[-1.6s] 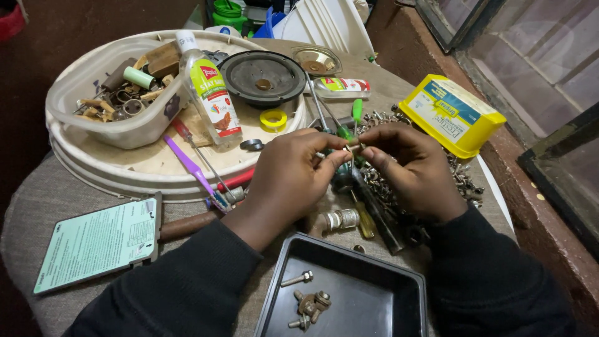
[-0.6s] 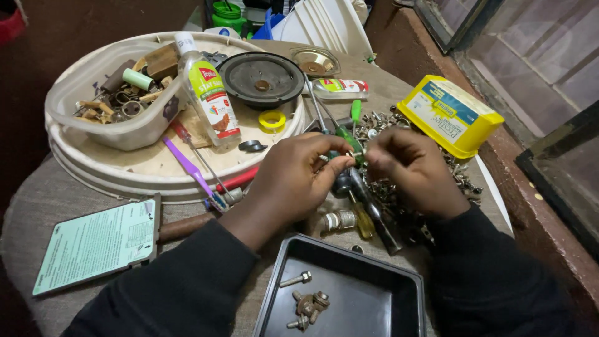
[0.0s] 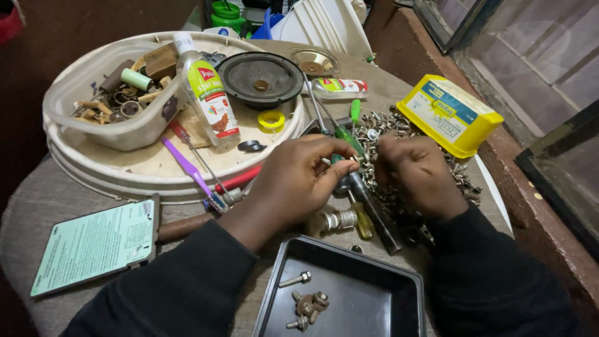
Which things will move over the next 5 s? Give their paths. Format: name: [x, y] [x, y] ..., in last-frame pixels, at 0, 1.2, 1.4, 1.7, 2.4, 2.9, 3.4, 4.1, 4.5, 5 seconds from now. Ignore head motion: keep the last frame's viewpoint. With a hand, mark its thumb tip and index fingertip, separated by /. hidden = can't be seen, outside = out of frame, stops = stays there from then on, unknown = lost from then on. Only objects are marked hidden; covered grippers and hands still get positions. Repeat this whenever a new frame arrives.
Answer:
left hand: [353, 161]/[358, 152] [351, 160]/[357, 151] [352, 163]/[360, 153] [351, 160]/[360, 150] [352, 163]/[360, 154] [354, 165]/[360, 156] [354, 162]/[360, 151] [341, 154]/[345, 149] [339, 166]/[335, 167] [343, 161]/[345, 156]
right hand: [379, 142]/[378, 177] [360, 167]/[366, 147] [395, 133]/[378, 178] [382, 140]/[374, 174] [363, 164]/[361, 156] [379, 142]/[370, 165] [360, 164]/[358, 158] [356, 154]/[348, 146] [355, 158]/[348, 150] [363, 159]/[358, 147]

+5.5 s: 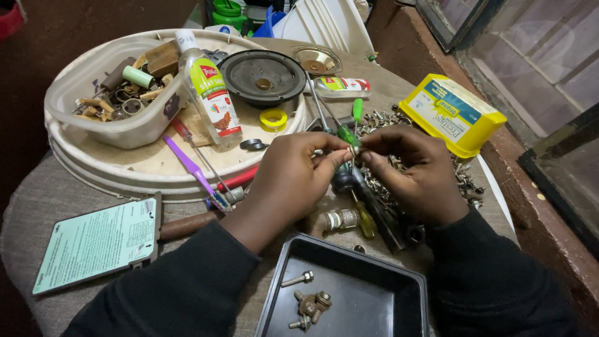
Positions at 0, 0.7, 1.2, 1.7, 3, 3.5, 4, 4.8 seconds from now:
short bolt with nut: [355, 151] [363, 162] [362, 157] [362, 153] [364, 142] [332, 290] stops
thin silver bolt: hidden [331, 168] [321, 165] [319, 161] hidden hidden hidden hidden
left hand: [344, 155]/[349, 148] [360, 165]/[366, 157] [356, 158]/[364, 150] [354, 157]/[362, 149] [334, 132]/[344, 99] [322, 116]/[354, 112] [355, 153]/[371, 140] [352, 159]/[352, 155]
right hand: [365, 155]/[364, 142] [376, 148]/[364, 168] [373, 151]/[362, 159] [366, 160]/[363, 151] [371, 148]/[369, 142] [333, 212]/[342, 211] [349, 173]/[348, 164] [389, 144]/[380, 145]

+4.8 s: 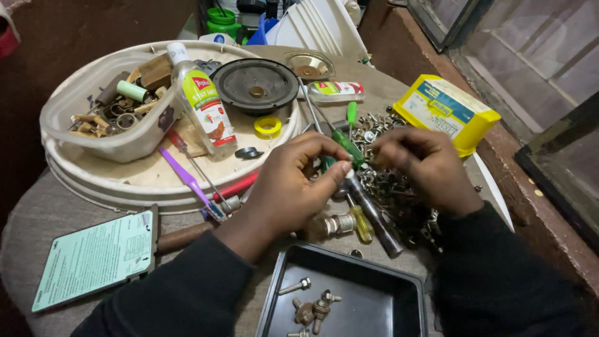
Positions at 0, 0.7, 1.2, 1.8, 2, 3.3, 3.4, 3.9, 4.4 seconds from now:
left hand: [346, 165]/[346, 161] [347, 181]/[346, 176] [341, 180]/[341, 173] [343, 184]/[340, 179] [345, 184]/[341, 177] [336, 166]/[345, 173] [342, 168]/[348, 173] [340, 162]/[343, 181] [345, 167]/[345, 181]
right hand: [383, 148]/[375, 149] [401, 143]/[402, 135] [374, 173]/[370, 150] [381, 177]/[381, 151] [386, 165]/[382, 146] [403, 146]/[400, 135] [402, 147]/[392, 135] [398, 147]/[389, 141] [390, 143]/[395, 143]

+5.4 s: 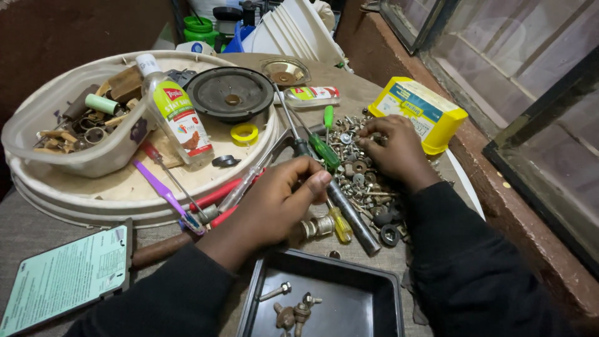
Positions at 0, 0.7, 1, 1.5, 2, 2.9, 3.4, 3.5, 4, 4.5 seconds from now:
left hand: [326, 175]/[327, 187] [321, 178]/[320, 185] [320, 177]/[320, 185] [321, 180]/[319, 187] [322, 180]/[320, 187] [325, 185]/[321, 190] [324, 188]/[320, 191] [325, 188]/[321, 191] [324, 183]/[326, 192] [318, 177]/[324, 190]
right hand: [362, 144]/[361, 137] [352, 179]/[343, 153] [355, 155]/[356, 151] [355, 161]/[339, 146] [356, 162]/[357, 153] [400, 155]/[397, 147] [391, 155]/[391, 149] [397, 149]/[397, 141] [397, 145]/[394, 135] [388, 160]/[388, 150]

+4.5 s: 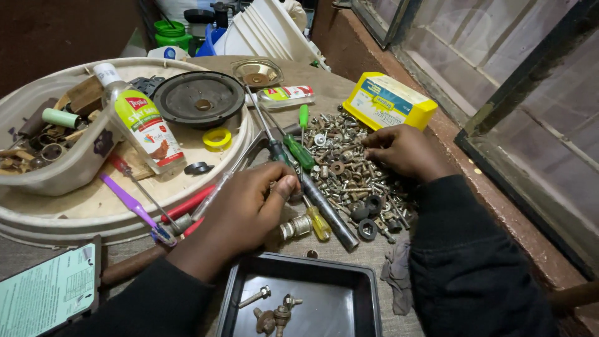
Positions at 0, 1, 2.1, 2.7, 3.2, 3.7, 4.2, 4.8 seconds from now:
small dark bolt with nut: hidden [314, 140] [298, 159] [294, 157] [297, 162] [296, 164] [296, 160] [291, 160]
left hand: [290, 178]/[298, 190] [287, 154]/[286, 145] [271, 154]/[290, 152] [288, 163]/[292, 149] [285, 164]/[290, 157] [285, 165]/[295, 156] [287, 164]/[293, 152] [283, 163]/[291, 150]
right hand: [364, 156]/[364, 146] [324, 144]/[315, 140] [297, 167]/[296, 149] [303, 155]/[298, 142] [300, 164]/[297, 157] [305, 166]/[303, 155] [307, 151]/[310, 183] [296, 165]/[293, 154]

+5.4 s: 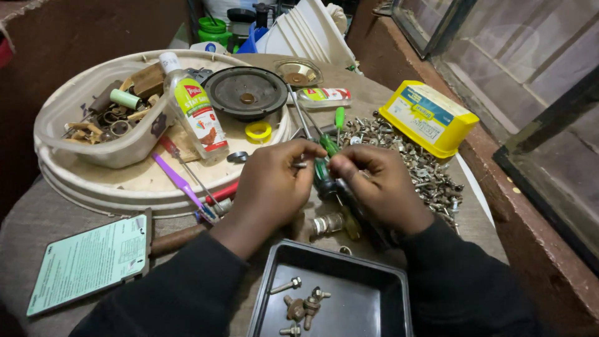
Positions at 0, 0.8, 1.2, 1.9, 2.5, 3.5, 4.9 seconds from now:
black plastic tray: [331, 297] [331, 297] [329, 314] [324, 316] stops
thin silver bolt: [299, 165] [299, 172] [291, 211] [297, 186] hidden hidden hidden
small dark bolt with nut: hidden hidden [301, 254] [326, 190] [331, 169] [332, 163] hidden
left hand: [310, 163]/[324, 154] [320, 170]/[325, 163] [305, 247]/[296, 226] [321, 193]/[321, 185] [328, 173]/[331, 182] [326, 161]/[316, 185] [335, 172]/[329, 176]
right hand: [336, 156]/[330, 165] [324, 258]/[319, 250] [316, 273]/[315, 248] [323, 198]/[323, 184] [334, 171]/[330, 163] [335, 162]/[330, 161] [348, 158]/[349, 188]

